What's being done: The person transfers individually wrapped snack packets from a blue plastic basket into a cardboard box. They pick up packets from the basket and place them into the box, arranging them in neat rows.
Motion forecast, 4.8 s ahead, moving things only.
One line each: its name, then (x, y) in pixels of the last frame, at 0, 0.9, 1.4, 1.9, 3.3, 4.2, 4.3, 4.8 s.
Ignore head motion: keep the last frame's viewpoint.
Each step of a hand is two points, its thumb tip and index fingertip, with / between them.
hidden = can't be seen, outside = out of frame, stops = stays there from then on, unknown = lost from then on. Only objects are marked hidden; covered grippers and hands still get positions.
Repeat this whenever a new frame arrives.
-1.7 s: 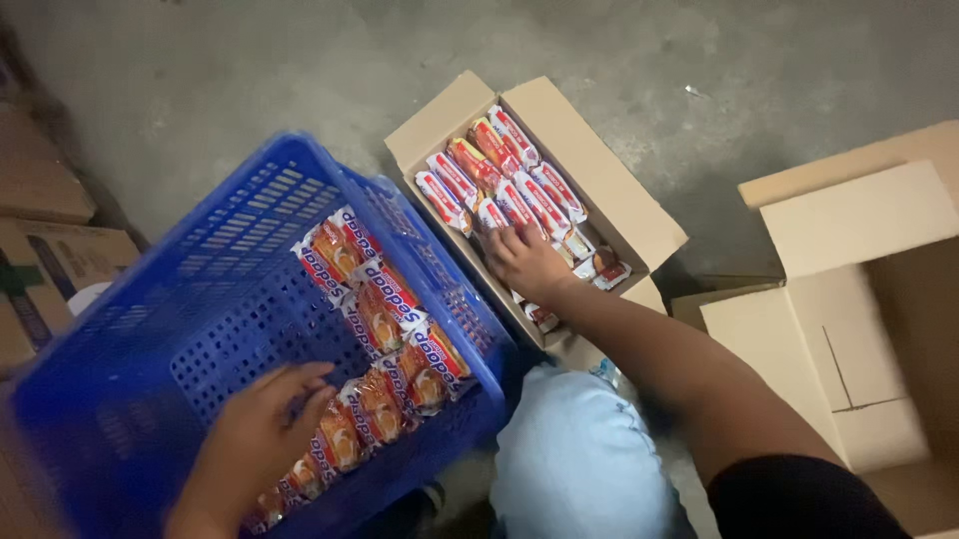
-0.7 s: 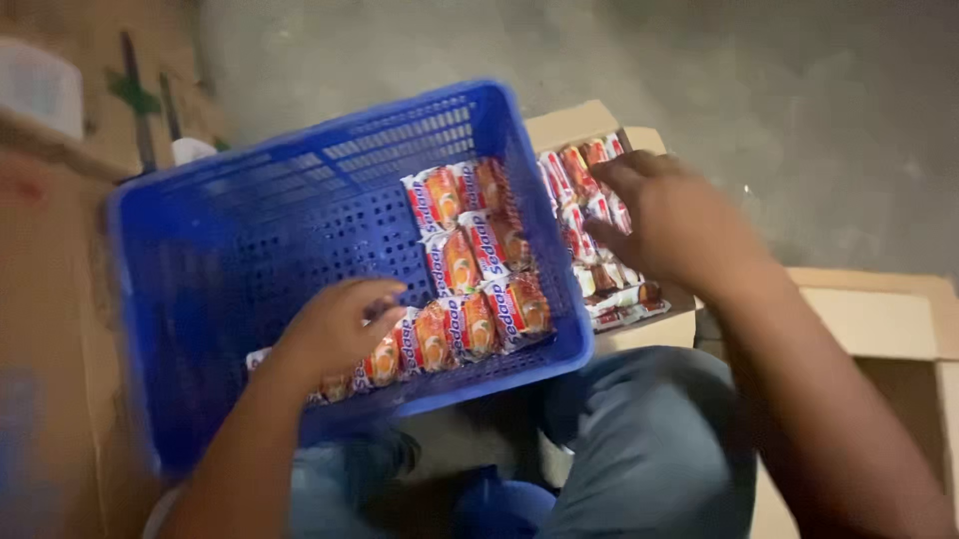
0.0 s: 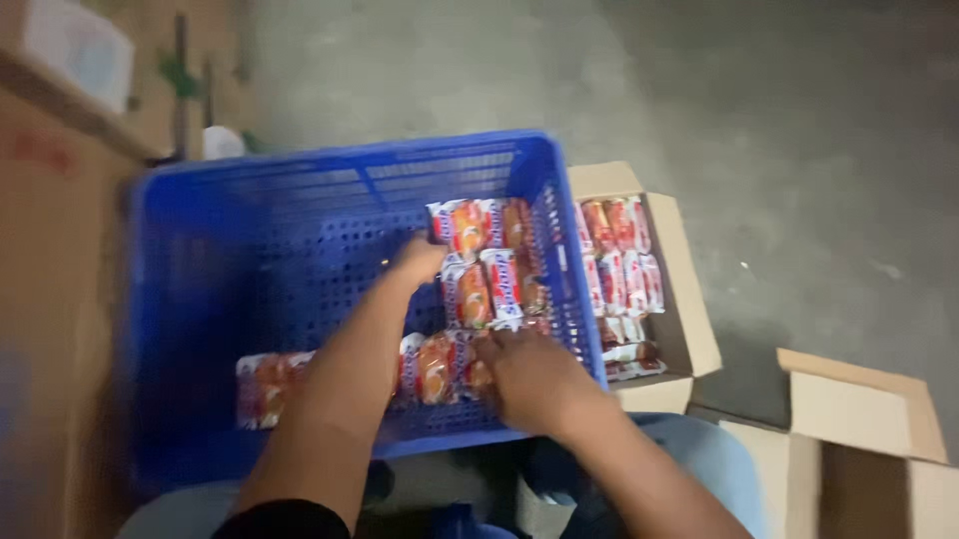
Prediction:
red and white Sedaap packet: (458, 226) (423, 316) (664, 312) (609, 304) (573, 285) hidden hidden hidden
left hand: (456, 249)/(444, 246) (403, 319)/(409, 294) (411, 328)/(420, 283) (443, 338)/(447, 315) (415, 338)/(423, 314) (443, 316)/(451, 310) (447, 286)/(454, 279) (511, 269)/(482, 263)
right hand: (485, 384)/(483, 357) (472, 381)/(487, 288) (705, 365)/(687, 302) (599, 335)/(616, 323) (574, 322)/(566, 296) (485, 407)/(482, 370) (475, 422)/(468, 389) (495, 394)/(488, 361)

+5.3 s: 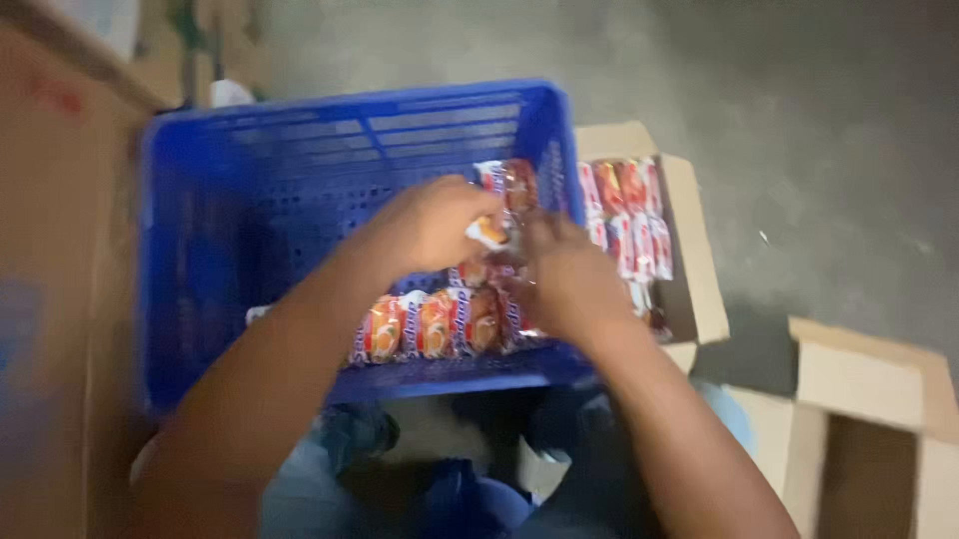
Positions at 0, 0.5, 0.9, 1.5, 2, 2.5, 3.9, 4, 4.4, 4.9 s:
red and white Sedaap packet: (489, 232) (430, 263) (577, 264) (649, 293) (653, 293) (664, 290) (666, 305) stops
red and white Sedaap packet: (508, 183) (508, 183) (508, 183) (508, 183) (508, 183) (508, 183) (501, 188) (502, 183) (470, 208) (447, 294)
left hand: (477, 250)/(493, 234) (387, 277)/(410, 248) (505, 296)/(523, 233) (613, 293)/(629, 276) (593, 286)/(605, 267) (548, 292)/(564, 269) (499, 193)/(485, 191) (503, 191)/(492, 187) (449, 223)/(454, 205) (442, 321)/(453, 260)
right hand: (499, 275)/(526, 218) (460, 318)/(473, 257) (575, 296)/(612, 274) (659, 317)/(673, 307) (669, 320)/(673, 303) (672, 316)/(669, 315) (498, 336)/(489, 327) (497, 328)/(492, 323) (520, 267)/(548, 235) (482, 336)/(481, 308)

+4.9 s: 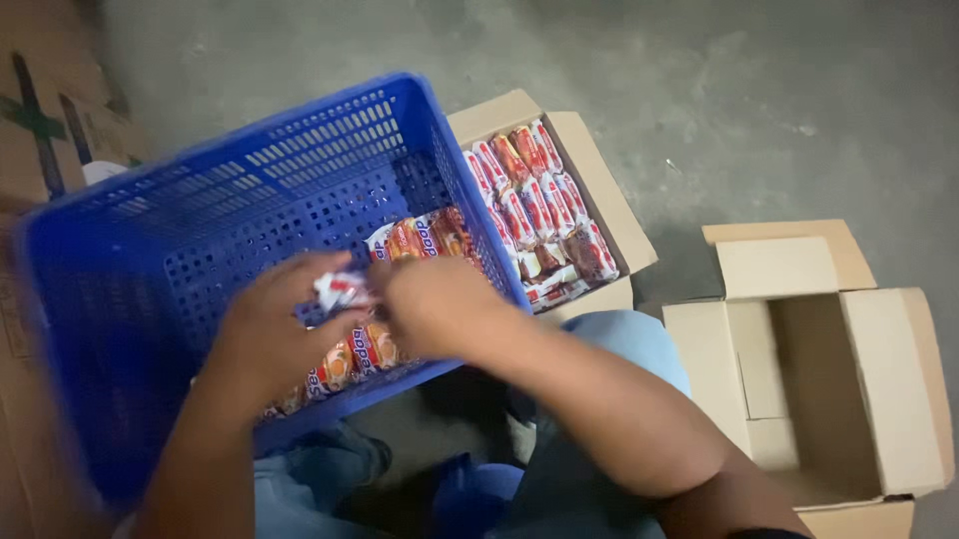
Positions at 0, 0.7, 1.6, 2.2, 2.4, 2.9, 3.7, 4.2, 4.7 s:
red and white Sedaap packet: (348, 290) (591, 229) (574, 253) stops
red and white Sedaap packet: (397, 243) (397, 243) (397, 243) (397, 243) (397, 243) (399, 256) (373, 254) (453, 241) (574, 256)
left hand: (359, 320)/(350, 260) (356, 307)/(358, 284) (343, 307)/(344, 285) (360, 304)/(362, 276) (356, 299)/(357, 271) (379, 257)/(381, 269) (365, 271)/(369, 248) (404, 314)/(401, 237) (424, 328)/(432, 301)
right hand: (398, 321)/(392, 297) (568, 234)/(607, 246) (573, 270)/(584, 261) (555, 207)/(575, 196) (443, 239)/(454, 217) (413, 262)/(413, 247) (391, 294)/(366, 233) (505, 247)/(498, 214) (575, 275)/(595, 273)

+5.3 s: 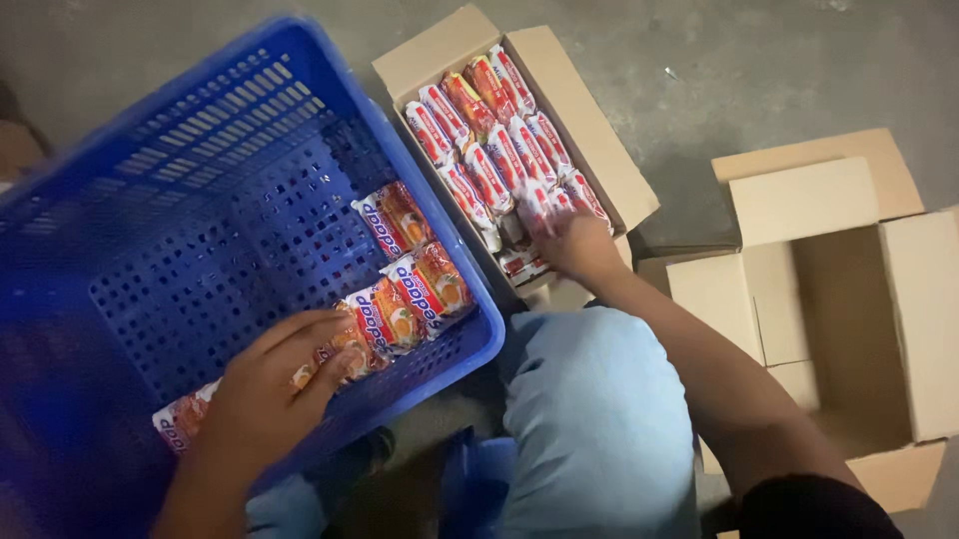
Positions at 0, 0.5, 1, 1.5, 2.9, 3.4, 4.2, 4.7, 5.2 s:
red and white Sedaap packet: (393, 219) (393, 219) (393, 219) (353, 250) (359, 370) (553, 198) (510, 239) stops
left hand: (343, 357)/(348, 323) (333, 364)/(337, 330) (305, 372)/(309, 336) (307, 334)/(319, 314) (306, 405)/(236, 322) (321, 377)/(314, 340) (295, 354)/(295, 330) (269, 360)/(270, 340) (259, 368)/(267, 347)
right hand: (542, 232)/(564, 245) (538, 251)/(532, 233) (549, 227)/(544, 210) (332, 305)/(331, 274) (346, 419)/(291, 371) (581, 240)/(604, 213) (515, 268)/(527, 247) (531, 254)/(522, 240) (510, 255)/(503, 233)

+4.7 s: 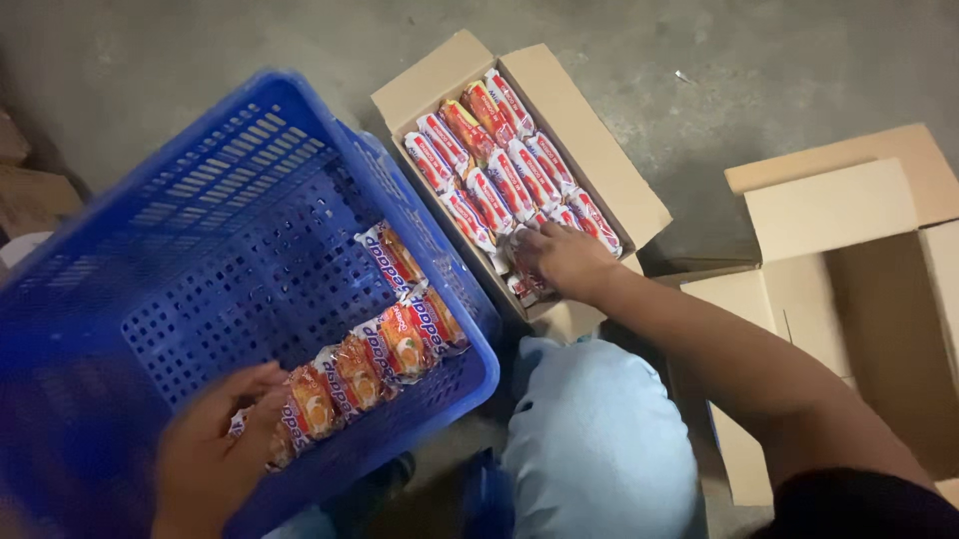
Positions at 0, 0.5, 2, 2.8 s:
red and white Sedaap packet: (520, 249) (521, 250) (465, 320) (465, 320)
red and white Sedaap packet: (390, 258) (390, 258) (390, 258) (296, 255)
left hand: (275, 395)/(277, 374) (264, 405)/(272, 383) (373, 281)/(362, 268) (307, 256)/(289, 243)
right hand: (542, 269)/(532, 255) (520, 271)/(512, 249) (380, 464)/(323, 444) (403, 440)/(385, 420)

